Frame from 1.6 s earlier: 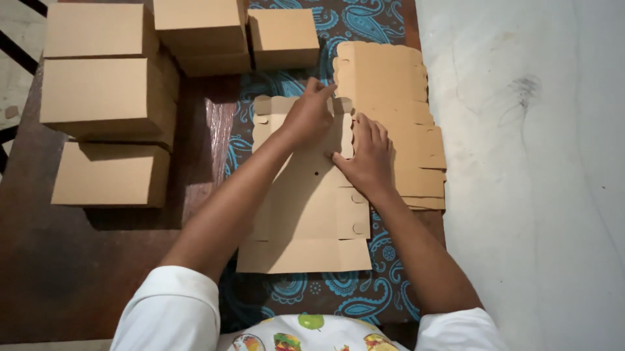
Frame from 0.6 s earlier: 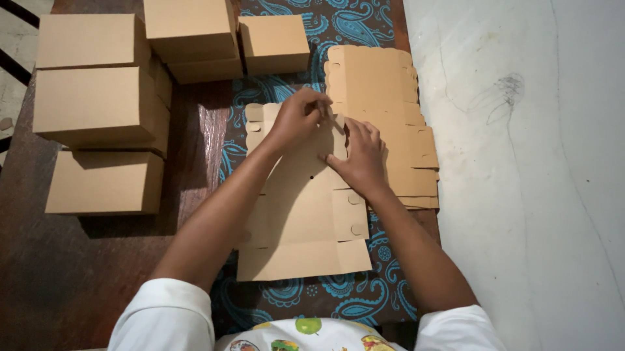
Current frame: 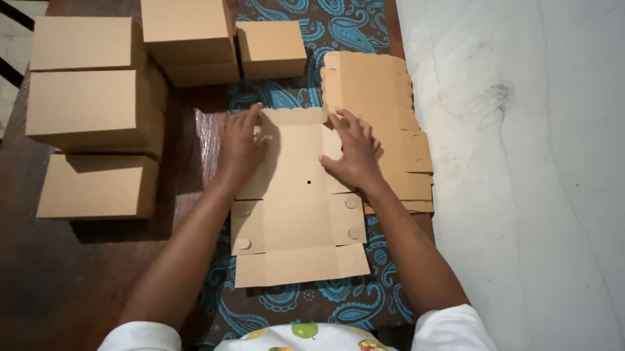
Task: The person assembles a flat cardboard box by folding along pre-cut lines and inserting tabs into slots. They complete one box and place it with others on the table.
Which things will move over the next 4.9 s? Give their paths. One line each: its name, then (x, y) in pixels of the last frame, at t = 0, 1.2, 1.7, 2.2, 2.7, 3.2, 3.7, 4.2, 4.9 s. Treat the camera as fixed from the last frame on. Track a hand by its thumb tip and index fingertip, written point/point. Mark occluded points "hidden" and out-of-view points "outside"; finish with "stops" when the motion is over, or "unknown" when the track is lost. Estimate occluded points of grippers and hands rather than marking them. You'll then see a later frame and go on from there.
brown cardboard box blank: (298, 194) (301, 196) (300, 194) (295, 193) (301, 187) (301, 186) (300, 186) (301, 185) (305, 175)
left hand: (266, 140)/(260, 108) (277, 152)/(282, 131) (275, 151)/(259, 119) (257, 145)/(247, 122) (269, 144)/(266, 123) (271, 151)/(277, 139) (268, 162)/(277, 137) (258, 150)/(257, 142) (250, 163)/(256, 135)
right hand: (320, 160)/(331, 115) (325, 148)/(316, 119) (327, 139)/(340, 117) (334, 141)/(338, 107) (339, 133)/(344, 108) (326, 145)/(325, 136) (329, 163)/(323, 135) (342, 146)/(342, 134) (348, 161)/(346, 130)

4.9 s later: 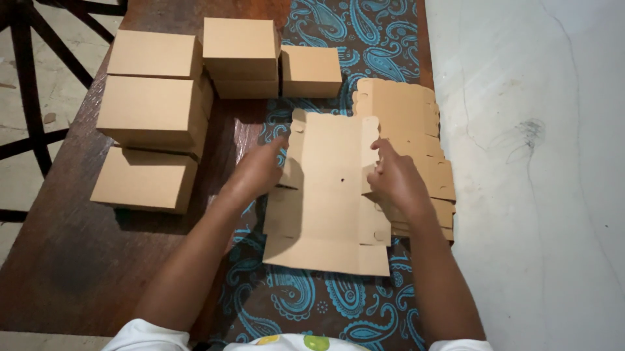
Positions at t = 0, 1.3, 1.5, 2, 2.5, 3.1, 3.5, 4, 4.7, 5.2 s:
left hand: (280, 173)/(288, 148) (277, 195)/(284, 165) (275, 205)/(274, 171) (285, 189)/(277, 174) (296, 221)/(301, 209) (286, 224)/(289, 205) (271, 220)/(275, 211) (299, 244)/(286, 216) (308, 245)/(280, 219) (282, 252)/(266, 215)
right hand: (373, 181)/(373, 152) (357, 201)/(361, 171) (358, 213)/(372, 178) (377, 201)/(387, 180) (341, 227)/(336, 213) (354, 226)/(351, 209) (374, 236)/(371, 215) (344, 246)/(361, 211) (337, 243)/(359, 192) (370, 254)/(382, 185)

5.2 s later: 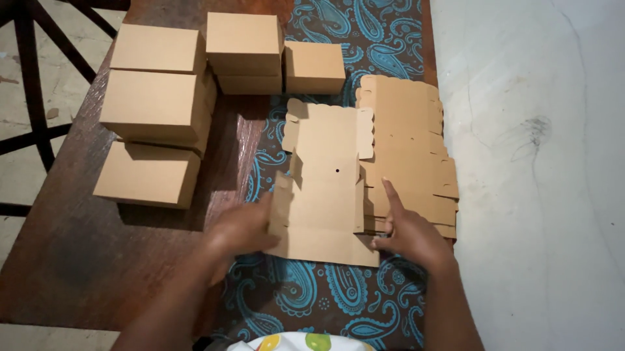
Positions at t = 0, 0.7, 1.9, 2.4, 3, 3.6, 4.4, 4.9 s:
left hand: (284, 248)/(268, 212) (342, 226)/(355, 196) (354, 158)/(352, 155) (358, 147)/(362, 131) (355, 143)/(358, 139) (359, 139)/(361, 132) stops
right hand: (373, 251)/(385, 182) (385, 180)/(400, 155) (359, 129)/(362, 118) (359, 150)/(364, 132) (366, 141)/(372, 123) (365, 137)/(366, 121) (363, 133)/(369, 124) (364, 135)/(373, 125)

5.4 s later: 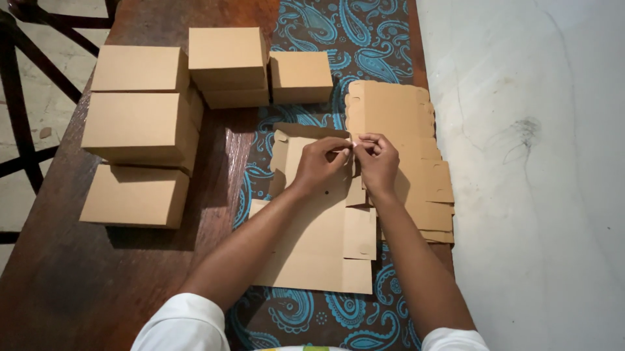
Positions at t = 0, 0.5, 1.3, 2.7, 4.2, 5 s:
left hand: (347, 151)/(352, 143) (344, 150)/(347, 142) (350, 155)/(350, 139) (286, 141)/(284, 129) (289, 128)/(289, 126) (300, 153)/(297, 141)
right hand: (355, 146)/(359, 138) (349, 149)/(353, 137) (348, 143)/(350, 134) (299, 213)/(293, 174) (292, 210)/(291, 183) (296, 153)/(297, 133)

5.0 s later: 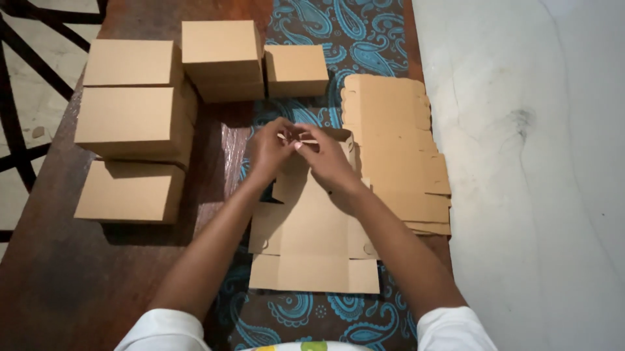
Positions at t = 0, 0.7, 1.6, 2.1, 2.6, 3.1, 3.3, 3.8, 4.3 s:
left hand: (297, 146)/(293, 134) (277, 142)/(278, 124) (282, 134)/(274, 123) (284, 132)/(278, 125) (282, 133)/(277, 125) (283, 131)/(283, 126) (284, 133)/(283, 129) (287, 132)/(288, 134) (293, 134)/(284, 138)
right hand: (292, 145)/(293, 126) (291, 154)/(289, 136) (292, 155)/(290, 134) (291, 153)/(289, 133) (289, 156)/(284, 137) (293, 151)/(292, 127) (288, 159)/(294, 128) (289, 160)/(288, 137) (291, 159)/(295, 124)

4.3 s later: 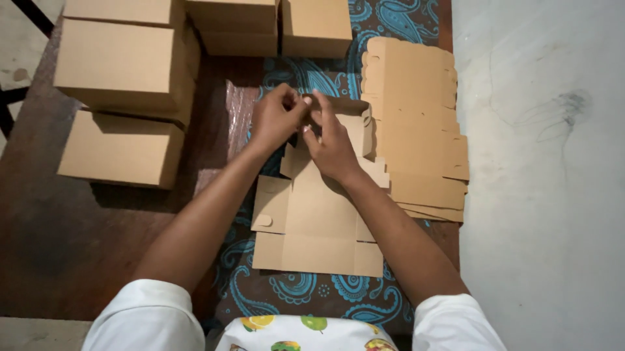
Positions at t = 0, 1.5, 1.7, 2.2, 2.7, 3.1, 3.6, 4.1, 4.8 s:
brown cardboard box blank: (323, 181) (329, 141) (328, 141) (331, 151) (316, 136) (316, 136) (318, 133) (312, 128) (310, 128)
left hand: (308, 101)/(298, 104) (344, 212)/(364, 173) (344, 202)/(363, 172) (352, 178)/(348, 151) (353, 164)/(344, 134) (356, 153)/(353, 127) (344, 142)/(357, 118) (354, 146)/(359, 126) (350, 140)/(355, 124)
right hand: (306, 129)/(314, 89) (387, 122)/(377, 104) (384, 125)/(375, 110) (380, 146)/(378, 137) (361, 137)/(360, 136) (356, 138)/(370, 123) (358, 141)/(368, 120) (357, 145)/(365, 120) (363, 135)/(374, 112)

